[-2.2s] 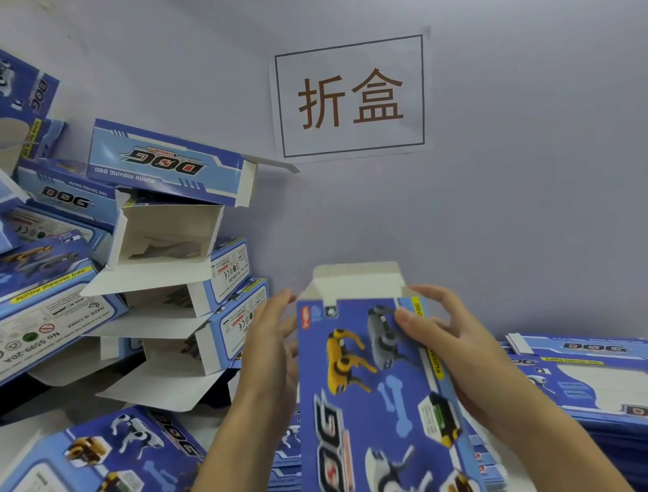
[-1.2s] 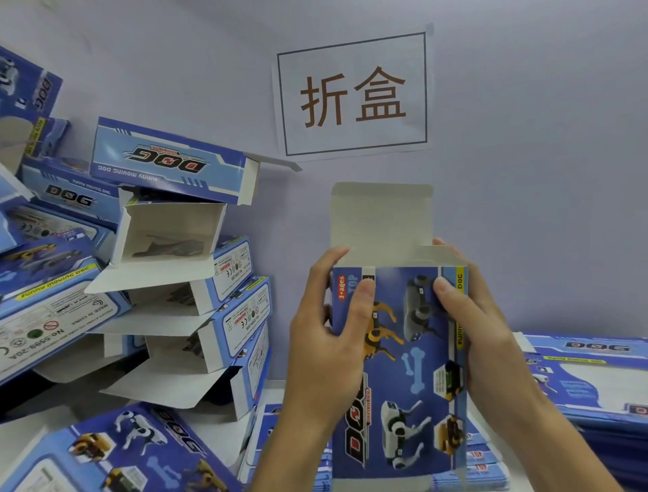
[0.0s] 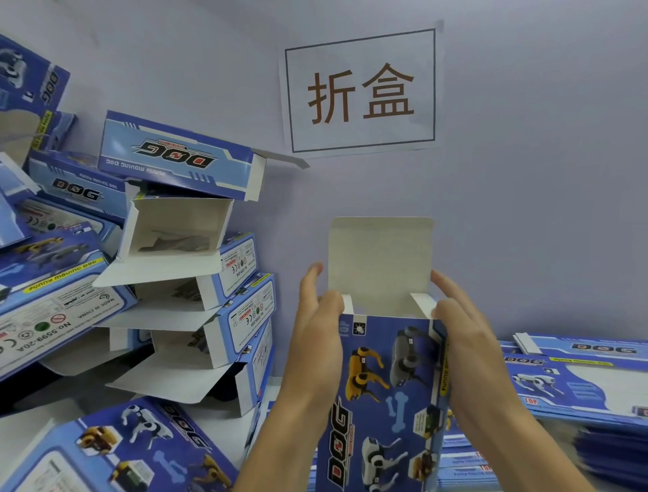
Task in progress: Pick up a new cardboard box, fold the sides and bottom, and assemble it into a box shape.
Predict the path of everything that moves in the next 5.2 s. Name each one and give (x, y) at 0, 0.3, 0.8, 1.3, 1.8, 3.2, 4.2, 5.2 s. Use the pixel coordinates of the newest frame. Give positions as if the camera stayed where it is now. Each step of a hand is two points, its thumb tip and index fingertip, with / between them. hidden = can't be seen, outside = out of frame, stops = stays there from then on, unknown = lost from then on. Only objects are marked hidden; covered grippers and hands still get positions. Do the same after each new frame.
blue robot dog toy box: (385, 401) (383, 397) (383, 391) (384, 390) (390, 392) (386, 391) (384, 391) (339, 292)
left hand: (335, 293)/(340, 257) (318, 286)/(340, 295) (348, 294)/(344, 285) (349, 291)/(354, 288) (365, 296)/(371, 297) (370, 303)/(366, 299) (375, 325)/(371, 316) (259, 294)/(258, 308)
right hand: (430, 303)/(421, 266) (438, 296)/(421, 299) (418, 295)/(409, 286) (422, 297)/(415, 291) (430, 307)/(428, 305) (433, 317)/(423, 316) (417, 340)/(418, 330) (343, 341)/(353, 365)

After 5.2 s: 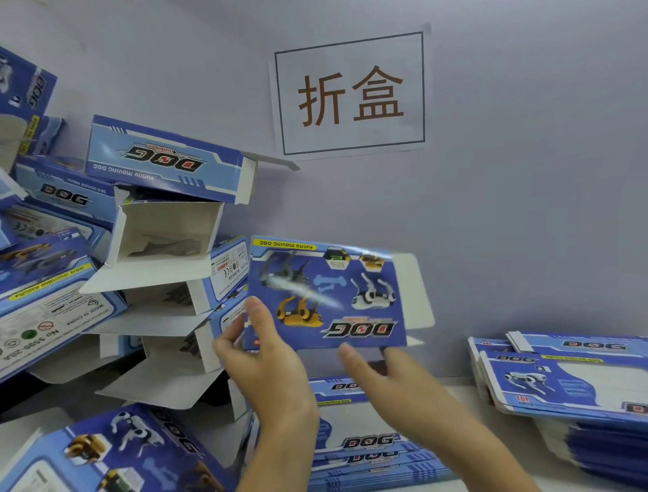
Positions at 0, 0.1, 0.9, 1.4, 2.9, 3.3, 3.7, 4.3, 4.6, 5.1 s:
blue robot dog toy box: (329, 294) (345, 292) (370, 411) (365, 421) (369, 426) (367, 427) (369, 423) (367, 423) (393, 408) (417, 444)
left hand: (249, 298)/(249, 312) (270, 301)/(270, 312) (324, 316)/(326, 309) (324, 338)/(323, 317) (320, 342)/(317, 310) (324, 340)/(331, 329) (322, 343)/(323, 336) (305, 324)/(315, 300) (315, 305)/(334, 313) (338, 325)/(346, 316)
right hand: (333, 343)/(345, 367) (368, 315)/(362, 330) (387, 381)/(390, 312) (366, 382)/(390, 320) (390, 350)/(384, 318) (396, 346)/(397, 331) (390, 356)/(391, 359) (373, 376)/(387, 317) (420, 333)/(396, 325) (406, 345)/(392, 367)

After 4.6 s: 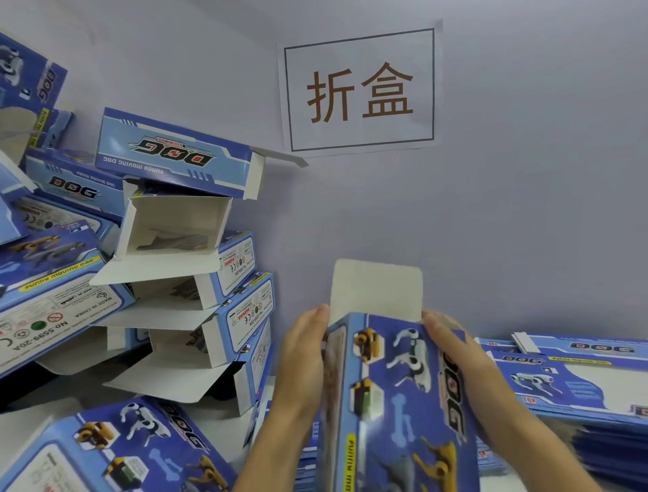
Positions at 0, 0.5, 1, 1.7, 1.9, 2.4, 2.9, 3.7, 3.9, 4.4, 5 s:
blue robot dog toy box: (400, 406) (424, 442) (426, 439) (423, 423) (416, 429) (386, 407) (379, 428) (384, 424) (383, 420) (378, 419) (384, 419)
left hand: (323, 302)/(341, 311) (345, 323)/(354, 314) (361, 328)/(360, 316) (364, 296)/(368, 304) (411, 326)/(390, 313) (361, 316)/(351, 319) (331, 348)/(339, 343) (336, 334)/(346, 334) (337, 337)/(349, 330) (348, 344)/(348, 336) (360, 345)/(369, 344)
right hand: (428, 332)/(403, 323) (414, 343)/(400, 365) (413, 339)/(399, 314) (453, 319)/(456, 303) (457, 305)/(469, 296) (433, 310)/(399, 306) (392, 349)/(380, 321) (420, 339)/(397, 338) (411, 350)/(399, 332) (404, 357)/(399, 346) (416, 371)/(420, 364)

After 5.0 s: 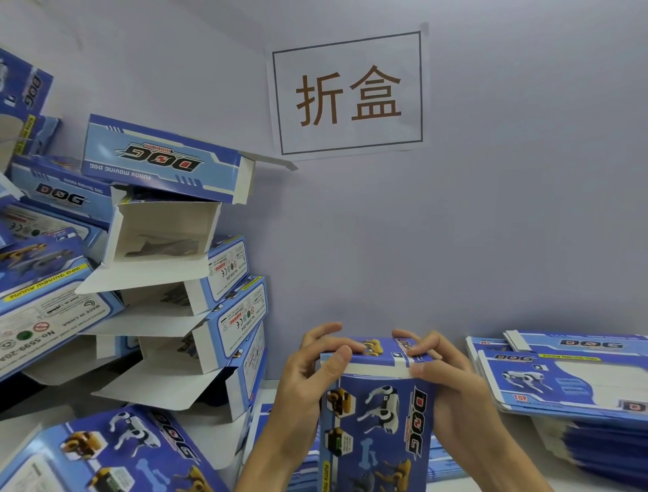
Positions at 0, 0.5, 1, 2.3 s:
left hand: (350, 347)/(360, 347) (346, 346)/(349, 348) (350, 357)/(354, 353) (350, 371)/(346, 356)
right hand: (406, 372)/(410, 365) (399, 367)/(399, 361) (404, 389)/(407, 377) (387, 361)/(385, 348)

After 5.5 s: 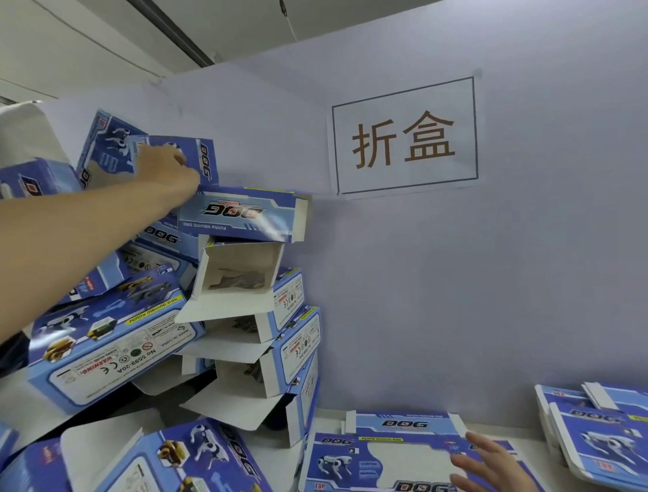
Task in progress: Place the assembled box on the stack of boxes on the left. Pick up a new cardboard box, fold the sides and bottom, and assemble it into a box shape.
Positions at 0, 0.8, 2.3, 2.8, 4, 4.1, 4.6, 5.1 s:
blue robot dog toy box: (174, 170) (152, 365) stops
blue robot dog toy box: (405, 462) (405, 462) (379, 409) (433, 379) (440, 392) (432, 391) (431, 392) (416, 386)
left hand: (179, 172)/(183, 169) (412, 299)/(420, 287) (382, 404)/(382, 402) (376, 357)/(379, 357) (412, 368)/(398, 354) (414, 367)/(401, 359) (410, 370)/(405, 362) (380, 367)/(395, 377)
right hand: (478, 452)/(465, 445) (461, 486)/(444, 461) (517, 425)/(519, 407) (493, 385)/(479, 366) (466, 392)/(457, 353) (460, 390)/(453, 352) (459, 385)/(462, 353) (459, 394)/(451, 363)

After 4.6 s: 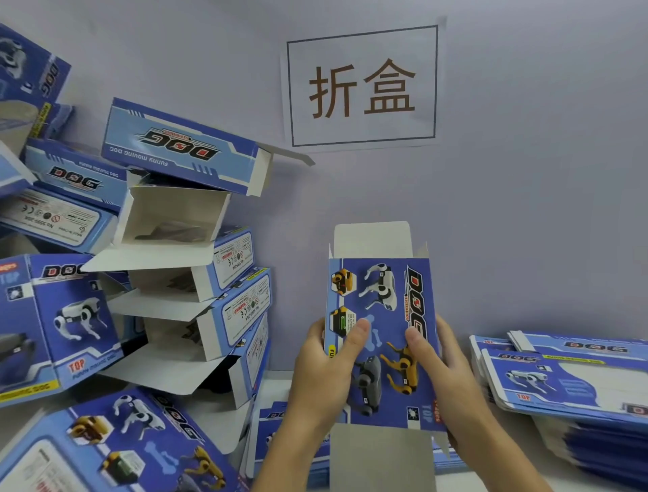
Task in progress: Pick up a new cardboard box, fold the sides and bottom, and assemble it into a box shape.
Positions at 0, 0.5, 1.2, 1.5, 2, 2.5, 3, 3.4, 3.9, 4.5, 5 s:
blue robot dog toy box: (383, 343) (368, 338) (344, 335) (391, 306) (366, 344) (400, 370) (385, 363) (398, 373) (378, 378) (384, 383) (388, 391)
left hand: (363, 321)/(358, 315) (333, 320)/(347, 332) (342, 335)/(347, 310) (393, 304)/(407, 281) (319, 306)/(316, 308) (380, 306)/(389, 293) (364, 307)/(327, 267) (391, 334)/(372, 297) (365, 303)/(334, 263) (369, 301)/(352, 287) (339, 295)/(347, 309)
right hand: (410, 333)/(413, 305) (411, 340)/(402, 314) (368, 352)/(362, 317) (389, 314)/(368, 295) (415, 346)/(417, 319) (425, 336)/(411, 305) (417, 309)/(417, 287) (420, 315)/(451, 260) (392, 324)/(433, 256) (407, 318)/(413, 268) (425, 300)/(414, 307)

